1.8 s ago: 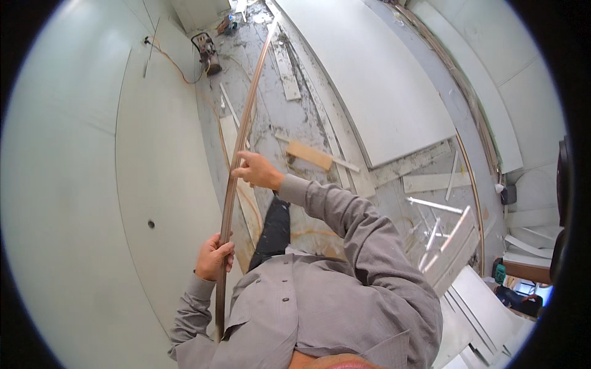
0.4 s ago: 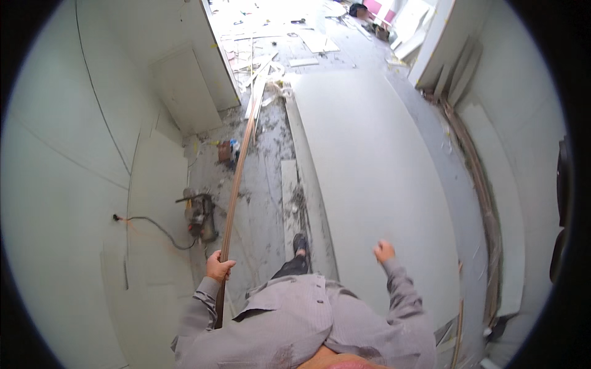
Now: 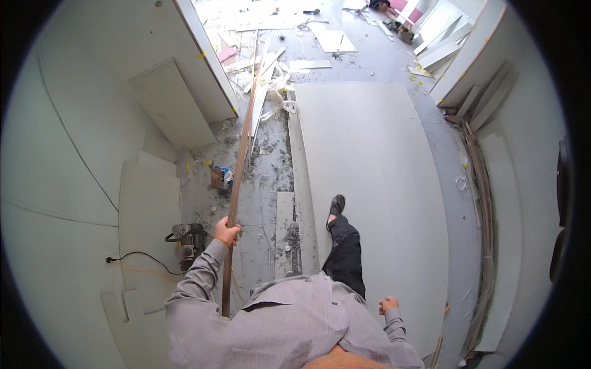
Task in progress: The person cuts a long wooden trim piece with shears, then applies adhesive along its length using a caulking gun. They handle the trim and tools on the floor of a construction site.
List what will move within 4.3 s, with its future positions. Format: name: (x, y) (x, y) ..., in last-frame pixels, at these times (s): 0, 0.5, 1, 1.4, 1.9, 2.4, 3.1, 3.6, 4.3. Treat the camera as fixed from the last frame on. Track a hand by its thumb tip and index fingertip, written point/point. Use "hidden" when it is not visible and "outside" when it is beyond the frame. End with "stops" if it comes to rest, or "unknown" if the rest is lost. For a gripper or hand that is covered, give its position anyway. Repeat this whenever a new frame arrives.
long bronze-brown trim strip: (235, 189) (233, 112) (257, 53) (268, 30) (265, 20) (260, 5) outside outside outside
left hand: (237, 228)/(236, 223) (235, 145)/(233, 142) (268, 74)/(263, 76) (277, 49)/(273, 49) (273, 33)/(269, 34) (269, 14)/(266, 15) outside outside outside
right hand: (377, 302)/(383, 297) (420, 139)/(420, 136) (419, 131)/(421, 133) (386, 56)/(387, 56) (372, 50)/(374, 53) (339, 1)/(339, 2) outside outside outside

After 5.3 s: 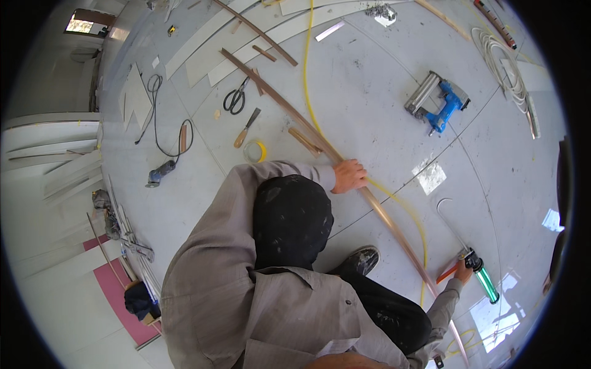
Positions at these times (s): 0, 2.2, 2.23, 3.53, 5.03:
long bronze-brown trim strip: (356, 180) (267, 140) (267, 140) (344, 143) (343, 141)
green caulking gun with orange handle: (480, 275) (287, 51) (287, 51) (247, 42) (240, 40)
left hand: (356, 185)/(357, 183) (255, 50)/(266, 45) (254, 50)/(265, 45) (305, 101)/(305, 99) (305, 102)/(307, 100)
right hand: (460, 258)/(464, 266) (378, 153)/(371, 87) (378, 151)/(371, 85) (276, 80)/(274, 40) (261, 55)/(261, 35)

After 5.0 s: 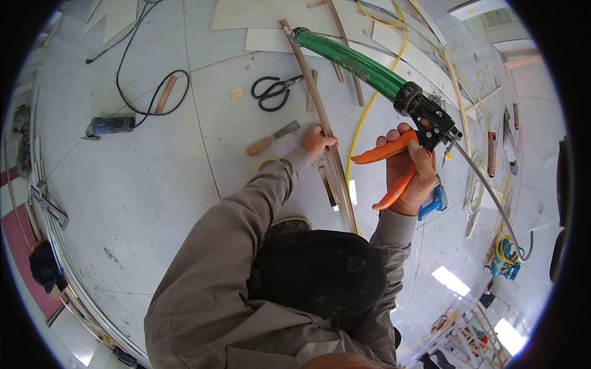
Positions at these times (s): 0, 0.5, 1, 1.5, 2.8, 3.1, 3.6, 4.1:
long bronze-brown trim strip: (344, 189) (345, 194) (345, 198) (345, 200) (348, 220) (350, 225) (344, 224) (344, 234)
green caulking gun with orange handle: (383, 81) (384, 109) (393, 137) (405, 140) (403, 206) (403, 226) (398, 247) (388, 259)
left hand: (333, 139)/(334, 135) (333, 139)/(334, 134) (331, 139)/(333, 135) (326, 135)/(331, 130) (319, 133)/(323, 127) (318, 128)/(326, 125) (323, 119)/(322, 124) (326, 125)/(312, 129)
right hand: (412, 145)/(420, 119) (402, 187)/(415, 155) (413, 217)/(425, 186) (429, 223)/(429, 192) (411, 286)/(413, 261) (408, 305)/(414, 281) (398, 320)/(404, 299) (385, 329)/(394, 309)

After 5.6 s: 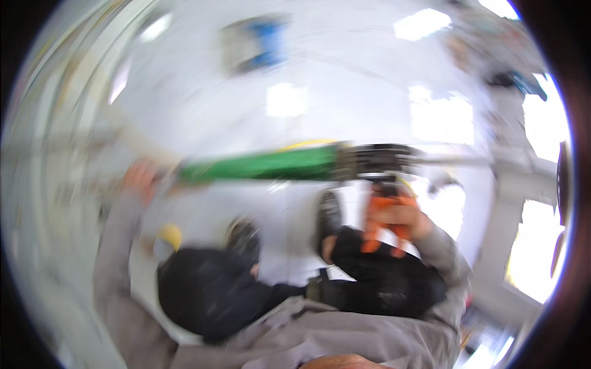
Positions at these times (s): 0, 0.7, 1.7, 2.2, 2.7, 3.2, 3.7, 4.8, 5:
long bronze-brown trim strip: hidden (236, 165) (224, 169) (202, 166) (184, 171) (178, 175) (172, 178) (169, 178) (163, 183)
green caulking gun with orange handle: (300, 163) (295, 156) (286, 155) (286, 152) (290, 160) (288, 158) (288, 160) (290, 159) (292, 155)
left hand: (150, 182)/(151, 174) (121, 182)/(123, 173) (118, 184)/(120, 178) (115, 189)/(115, 177) (133, 186)/(136, 176) (118, 194)/(119, 185) (128, 192)/(130, 184) (124, 194)/(126, 185) (122, 195)/(125, 188)
right hand: (377, 215)/(357, 190) (387, 208)/(367, 179) (391, 206)/(376, 176) (394, 199)/(379, 175) (395, 214)/(382, 192) (399, 208)/(384, 180) (401, 212)/(385, 186) (402, 208)/(386, 180) (402, 202)/(387, 175)

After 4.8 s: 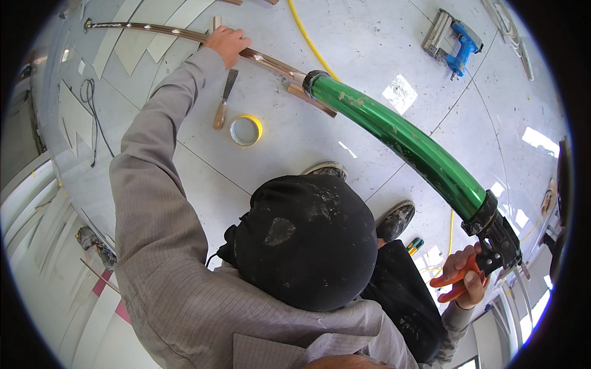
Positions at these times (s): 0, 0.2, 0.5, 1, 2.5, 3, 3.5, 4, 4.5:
long bronze-brown trim strip: (291, 72) (280, 71) (284, 72) (248, 71) (252, 71) (250, 70) (227, 65) (231, 67) (216, 59)
green caulking gun with orange handle: (429, 160) (430, 157) (422, 150) (406, 139) (412, 148) (418, 155) (412, 143) (418, 150) (418, 147)
left hand: (234, 52)/(243, 45) (229, 51)/(237, 47) (233, 50)/(238, 48) (193, 56)/(199, 50) (202, 56)/(208, 52) (256, 78)/(266, 72) (204, 65)/(209, 55) (248, 78)/(255, 70) (208, 65)/(213, 55)
right hand: (468, 275)/(473, 245) (469, 271)/(474, 242) (469, 260)/(474, 231) (461, 252)/(465, 218) (460, 270)/(463, 238) (463, 285)/(460, 256) (457, 266)/(459, 239) (458, 276)/(467, 241) (459, 268)/(467, 238)

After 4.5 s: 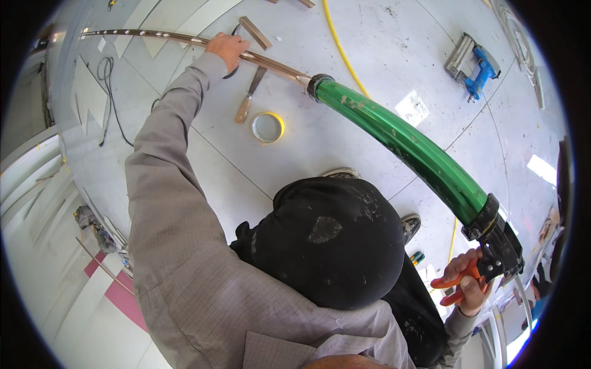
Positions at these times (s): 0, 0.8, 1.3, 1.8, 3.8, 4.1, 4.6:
long bronze-brown trim strip: (245, 54) (252, 59) (238, 54) (242, 51) (227, 53) (231, 56) (233, 54)
green caulking gun with orange handle: (434, 161) (441, 173) (442, 168) (454, 179) (471, 190) stops
left hand: (236, 58)/(242, 49) (282, 75)/(290, 70) (255, 65)/(263, 56) (272, 70)/(280, 61) (259, 62)/(269, 56) (303, 80)/(310, 72) (314, 82)/(320, 73)
right hand: (462, 278)/(471, 250) (470, 291)/(478, 260) (475, 279)/(474, 265) (485, 288)/(483, 266) (489, 289)/(495, 265) stops

